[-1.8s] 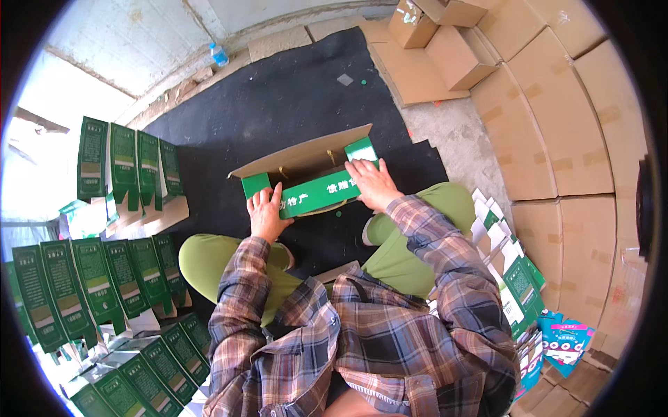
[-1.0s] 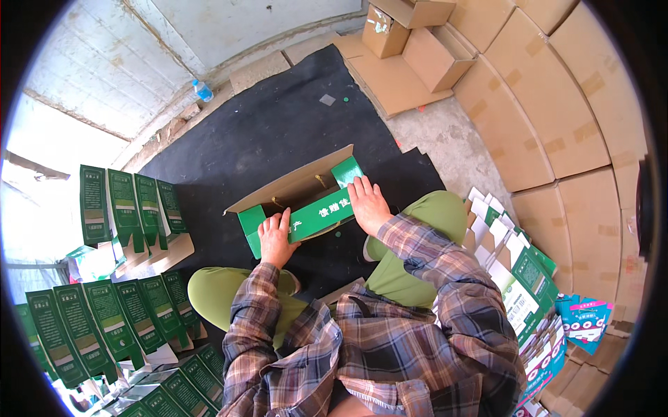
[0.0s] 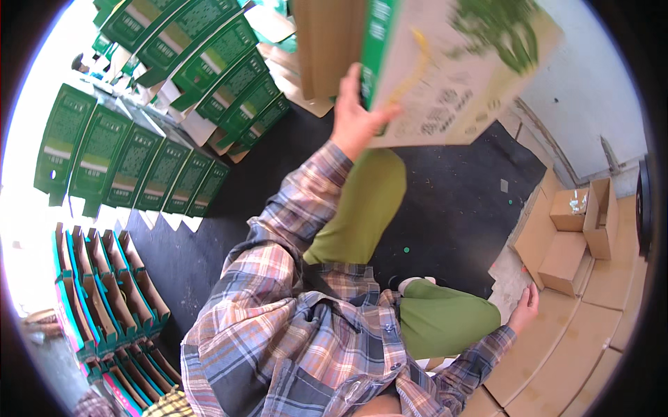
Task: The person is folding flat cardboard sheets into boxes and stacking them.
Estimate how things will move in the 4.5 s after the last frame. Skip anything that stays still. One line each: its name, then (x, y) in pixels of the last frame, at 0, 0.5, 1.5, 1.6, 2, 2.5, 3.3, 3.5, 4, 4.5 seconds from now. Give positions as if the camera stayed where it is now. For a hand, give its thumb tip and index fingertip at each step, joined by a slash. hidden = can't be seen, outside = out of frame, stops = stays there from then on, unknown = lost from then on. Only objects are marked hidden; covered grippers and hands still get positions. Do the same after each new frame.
green and white printed cardboard box: (438, 63) (273, 178) (230, 217) (235, 216) (229, 208) hidden hidden hidden (232, 211) (232, 211)
green and white printed cardboard box: outside outside outside outside outside outside outside outside (537, 360) (530, 293)
left hand: (400, 108)/(361, 65) (261, 206)/(260, 202) (228, 237)/(236, 242) (232, 235)/(239, 242) (239, 214)/(232, 218) (373, 169)/(383, 146) (373, 226)/(388, 216) (377, 231)/(393, 220) (387, 232)/(408, 224) (383, 125)/(383, 101)
right hand: (527, 287)/(532, 280) (529, 293)/(532, 287) (479, 332)/(480, 329) (470, 337)/(472, 334) (392, 366)/(399, 364) (344, 378)/(342, 379) (370, 404)/(370, 396) (402, 404)/(402, 397) (480, 382)/(488, 369) (509, 329)/(501, 312)

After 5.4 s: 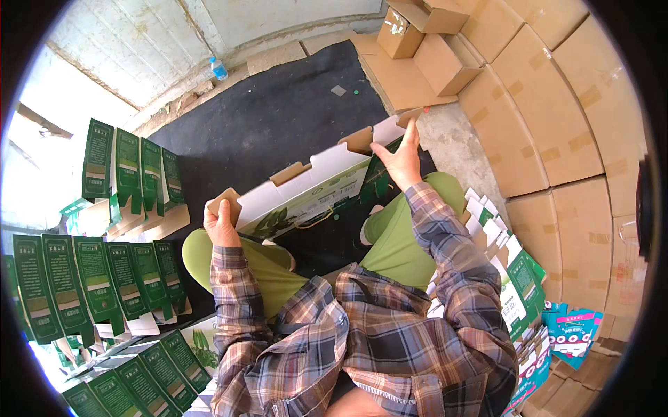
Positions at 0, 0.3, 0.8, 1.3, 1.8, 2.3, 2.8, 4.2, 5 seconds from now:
green and white printed cardboard box: (318, 188) (312, 187) (297, 181) (303, 184) (314, 185) (297, 192) (298, 193) (306, 190) (294, 164)
left hand: (223, 198)/(222, 195) (237, 208)/(234, 200) (199, 199)/(192, 190) (232, 187)/(212, 154) (257, 213)/(259, 199) (254, 214)/(255, 198) (257, 224)/(239, 197) (218, 187)/(223, 184) (227, 195)/(237, 193)
right hand: (375, 143)/(415, 116) (378, 148)/(404, 115) (398, 151)/(393, 119) (394, 163)/(393, 129) (398, 166)/(397, 137) (367, 179)/(366, 162) (369, 174)/(365, 163) (381, 146)/(377, 150) (376, 151)/(372, 155)

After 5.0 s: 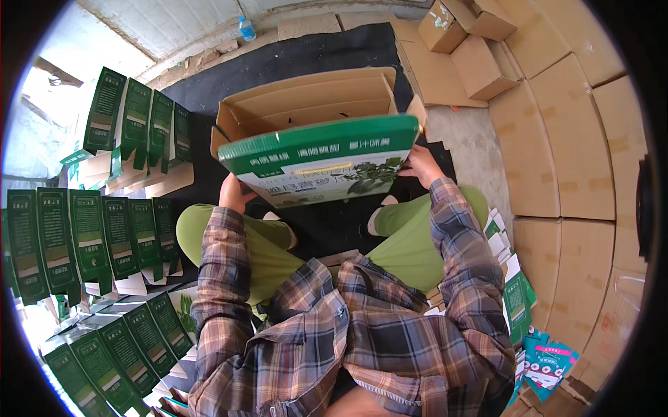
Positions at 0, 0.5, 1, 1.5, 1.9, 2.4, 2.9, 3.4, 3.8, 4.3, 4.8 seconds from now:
green and white printed cardboard box: (318, 141) (323, 151) (326, 150) (327, 154) (324, 149) (323, 151) (321, 150) (322, 152) (245, 92) (171, 195) (204, 220)
left hand: (238, 162)/(248, 161) (234, 156)/(247, 160) (255, 175)/(250, 154) (266, 183)/(258, 151) (269, 171)/(261, 153) (287, 180)/(282, 152) (293, 185)/(288, 149) (305, 181)/(297, 150) (258, 135)/(220, 122) (194, 233)/(194, 225) (214, 244)/(220, 236)
right hand: (400, 141)/(394, 144) (409, 133)/(400, 145) (421, 135)/(415, 135) (391, 139)/(390, 133) (388, 122)/(383, 127) (377, 168)/(369, 134) (374, 169)/(367, 136) (379, 158)/(375, 126) (430, 129)/(429, 110) (435, 125)/(433, 112) (435, 132)/(435, 121)

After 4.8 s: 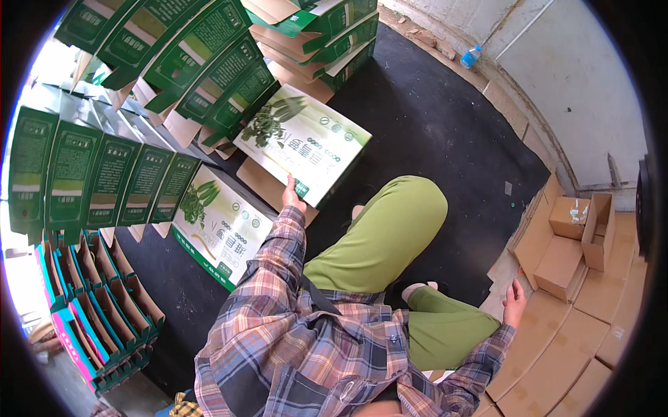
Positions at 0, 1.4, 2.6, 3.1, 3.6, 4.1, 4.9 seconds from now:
green and white printed cardboard box: (301, 144) (288, 132) stops
green and white printed cardboard box: outside outside outside outside outside (498, 297) (484, 271)
left hand: (289, 171)/(298, 170) (281, 135)/(272, 130) (412, 199)/(422, 193) (421, 209)/(431, 203) (430, 206)/(440, 199) (437, 143)/(442, 124) (432, 168)/(434, 159)
right hand: (510, 285)/(515, 277) (419, 349)/(421, 349) (353, 392)/(355, 387) (388, 400)/(389, 394) (440, 393)/(448, 380) (504, 349)/(502, 331) (518, 277)/(533, 288)

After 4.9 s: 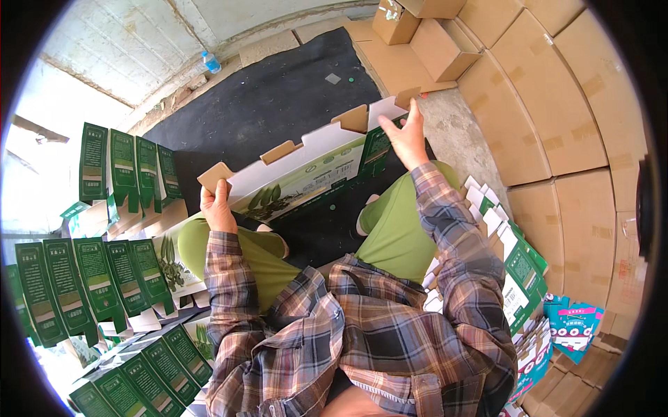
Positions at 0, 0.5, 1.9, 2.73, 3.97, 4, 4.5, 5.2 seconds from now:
green and white printed cardboard box: (313, 172) (304, 172) (302, 165) (272, 174) (287, 166) (288, 163) (307, 161) (292, 146)
left hand: (220, 179)/(217, 173) (228, 187)/(225, 178) (243, 191)/(255, 174) (215, 197)/(201, 186) (286, 203)/(272, 178) (281, 199)/(267, 175) (230, 173)/(243, 172) (219, 176)/(236, 172)
right hand: (379, 117)/(411, 98) (382, 129)/(402, 98) (398, 142)/(394, 117) (363, 153)/(363, 141) (348, 177)/(345, 147) (349, 171)/(348, 142) (375, 124)/(368, 140) (379, 115)/(371, 121)

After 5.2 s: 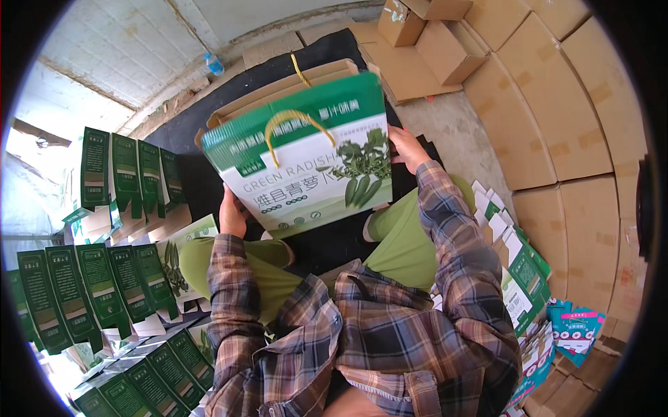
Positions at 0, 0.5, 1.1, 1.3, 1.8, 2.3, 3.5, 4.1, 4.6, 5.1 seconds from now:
green and white printed cardboard box: (301, 156) (309, 164) (309, 164) (306, 165) (311, 165) (313, 172) (310, 167) (317, 164) (300, 156) (142, 176)
left hand: (224, 181)/(241, 177) (241, 185)/(247, 184) (246, 184)/(238, 174) (250, 187)/(242, 177) (251, 192)/(238, 177) (274, 202)/(250, 168) (290, 200)/(284, 169) (297, 198)/(289, 165) (300, 190)/(286, 162) (147, 213)/(143, 208)
right hand: (388, 121)/(379, 126) (382, 149)/(378, 145) (368, 121)/(365, 119) (322, 152)/(320, 150) (384, 151)/(393, 141) (367, 161)/(372, 136) (365, 176)/(350, 149) (369, 180)/(351, 144) (383, 150)/(378, 116) (448, 132)/(448, 119)

